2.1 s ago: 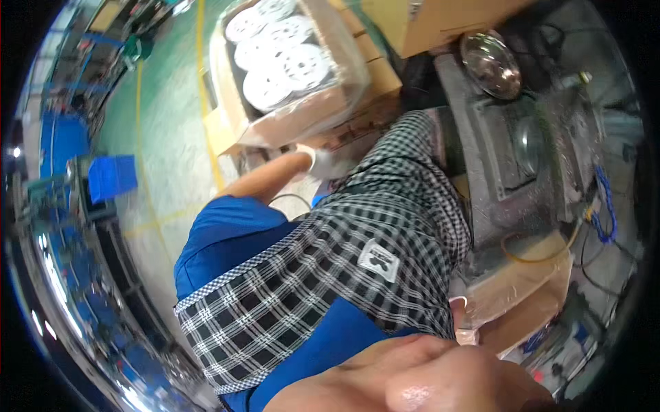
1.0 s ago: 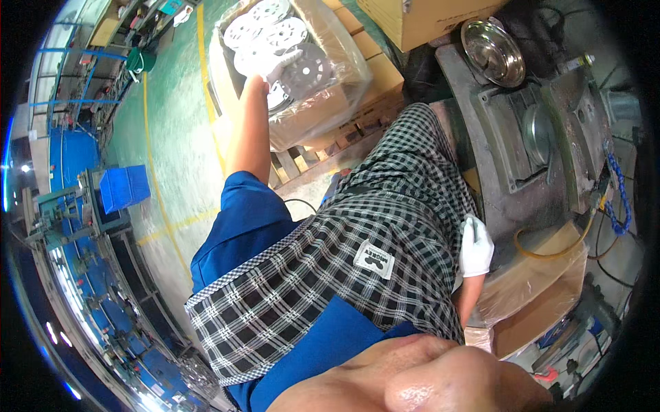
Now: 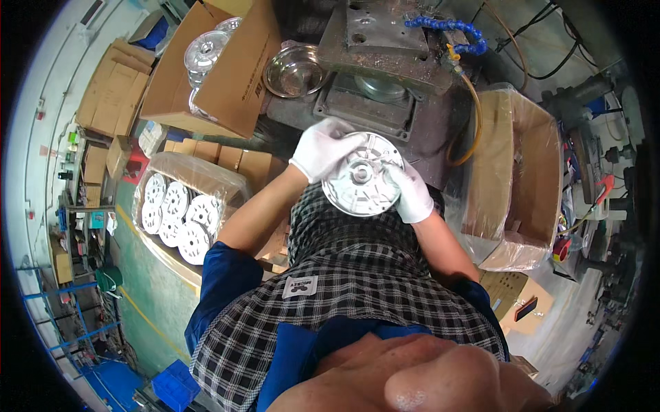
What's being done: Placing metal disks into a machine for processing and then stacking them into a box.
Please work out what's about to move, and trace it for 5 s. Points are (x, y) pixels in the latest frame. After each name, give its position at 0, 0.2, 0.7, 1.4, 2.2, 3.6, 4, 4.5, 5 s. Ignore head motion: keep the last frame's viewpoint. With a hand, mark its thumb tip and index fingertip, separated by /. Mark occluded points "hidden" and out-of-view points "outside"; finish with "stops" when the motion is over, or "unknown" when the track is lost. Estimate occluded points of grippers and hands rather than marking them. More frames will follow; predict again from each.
round perforated metal disk: (362, 173) (367, 155) (356, 16) (370, 16) (369, 23) stops
left hand: (363, 138)/(350, 132) (367, 132)/(349, 131) outside/(331, 4) (372, 1)/(333, 3) (371, 9)/(329, 13) (295, 87)/(289, 83) (304, 72)/(299, 68) (287, 59)/(285, 61) (279, 97)/(276, 99)
right hand: (387, 168)/(376, 151) (392, 156)/(385, 140) (396, 212)/(392, 206) (399, 219)/(400, 210) stops

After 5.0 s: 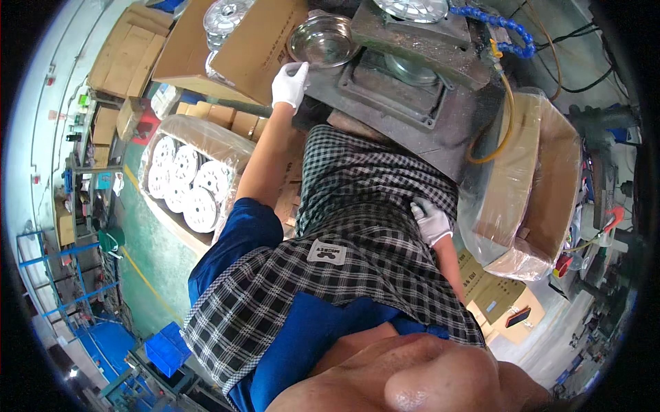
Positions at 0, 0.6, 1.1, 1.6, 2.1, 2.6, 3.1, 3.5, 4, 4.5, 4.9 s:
left hand: (307, 65)/(303, 67) (320, 58)/(317, 59) (307, 22)/(307, 21) outside outside outside outside (307, 25)/(302, 17) (322, 41)/(282, 35) outside outside

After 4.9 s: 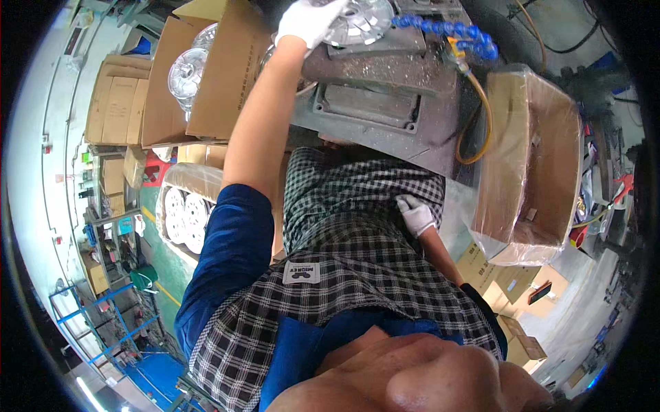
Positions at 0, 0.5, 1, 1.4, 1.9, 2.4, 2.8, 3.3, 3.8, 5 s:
round perforated metal disk: (358, 20) (356, 21) (353, 22) (352, 23) (352, 20) (353, 23) (350, 25) (346, 27) (343, 29) (357, 14)
left hand: outside (347, 6)/(321, 14) outside/(322, 8) (342, 0)/(318, 6) (339, 4)/(317, 7) (343, 7)/(318, 9) (338, 2)/(316, 9) (325, 2)/(310, 5) (328, 0)/(307, 3) outside/(323, 2)
right hand: (398, 201)/(399, 197) (404, 214)/(404, 209) (394, 205)/(397, 202) (395, 205)/(397, 203) (396, 204)/(399, 203) (399, 213)/(402, 211) (397, 200)/(398, 197) (390, 194)/(392, 193) (384, 196)/(391, 196) (393, 199)/(398, 199)

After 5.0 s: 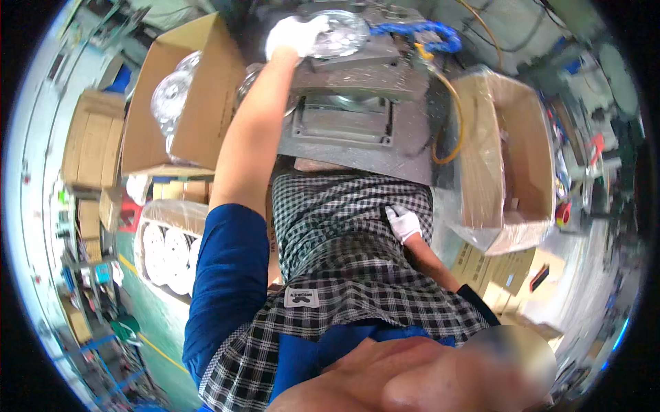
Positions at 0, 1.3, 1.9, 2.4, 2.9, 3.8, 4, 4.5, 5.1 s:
round perforated metal disk: (336, 34) (301, 166) (523, 167) (519, 174) (507, 134) (461, 116) (461, 119) hidden hidden
round perforated metal disk: (154, 240) hidden hidden hidden hidden hidden hidden hidden (166, 261)
plastic-lined cardboard box: (501, 160) (501, 160) (501, 160) (493, 152) (490, 170) stops
left hand: (328, 21)/(302, 28) (310, 162)/(324, 159) (437, 219)/(441, 198) (479, 208)/(488, 192) (468, 225)/(477, 213) (325, 222)/(316, 212) (326, 222)/(315, 212) (268, 236)/(257, 228) (156, 274)/(160, 270)
right hand: (387, 208)/(390, 208) (393, 198)/(401, 165) (534, 181)/(531, 177) (532, 183)/(528, 181) (520, 138)/(514, 140) (463, 122)/(472, 124) (465, 125)/(468, 127) (528, 171)/(525, 157) (432, 217)/(423, 204)

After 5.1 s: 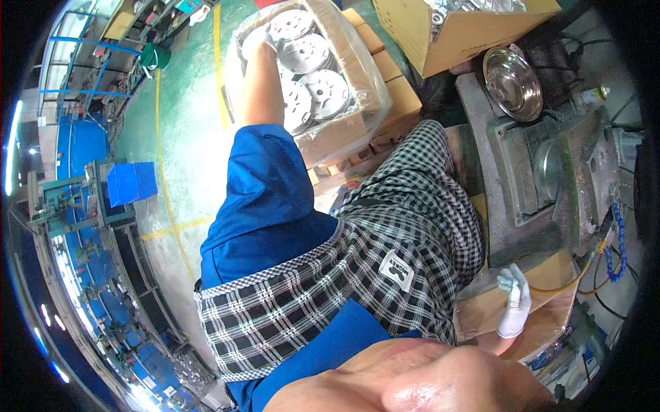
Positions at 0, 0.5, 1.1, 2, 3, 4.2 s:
round perforated metal disk: (290, 26) (277, 26) (485, 98) (542, 158) (593, 127) (591, 123)
left hand: (264, 24)/(268, 27) (269, 32)/(265, 34) (455, 82)/(460, 78) (552, 153)/(546, 120) (605, 126)/(586, 84) (600, 122)/(581, 91)
right hand: (515, 283)/(513, 267) (507, 279)/(506, 264) (496, 181)/(469, 173) (525, 192)/(532, 182) (485, 233)/(480, 225) (474, 226)/(474, 221)

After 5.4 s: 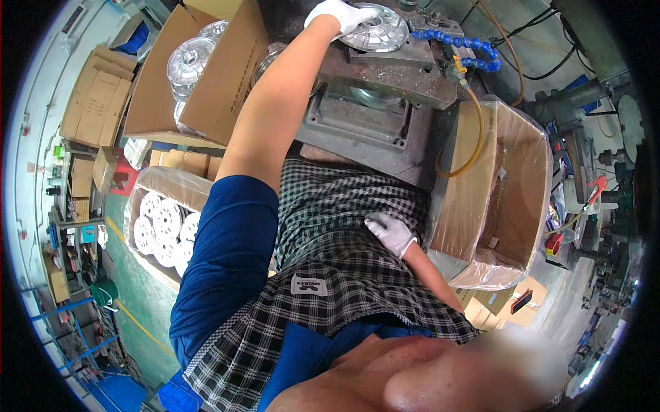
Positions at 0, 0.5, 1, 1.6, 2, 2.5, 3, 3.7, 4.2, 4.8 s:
round perforated metal disk: (374, 28) (375, 27) (375, 29) (324, 90) (470, 193) (495, 148) (498, 142) (469, 170) hidden hidden
left hand: (379, 14)/(345, 11) (378, 15)/(343, 16) (369, 5)/(339, 8) (319, 71)/(334, 74) (384, 159)/(381, 169) (292, 175)/(297, 179) (277, 193)/(279, 196) (297, 205)/(291, 207) (246, 213)/(239, 204) (160, 251)/(153, 249)
right hand: (367, 223)/(368, 217) (369, 222)/(369, 216) (372, 227)/(374, 221) (401, 224)/(413, 203) (497, 201)/(499, 182) (502, 153)/(497, 156) (506, 153)/(505, 154) (481, 174)/(482, 174) (551, 290)/(547, 284) (480, 245)/(478, 220)

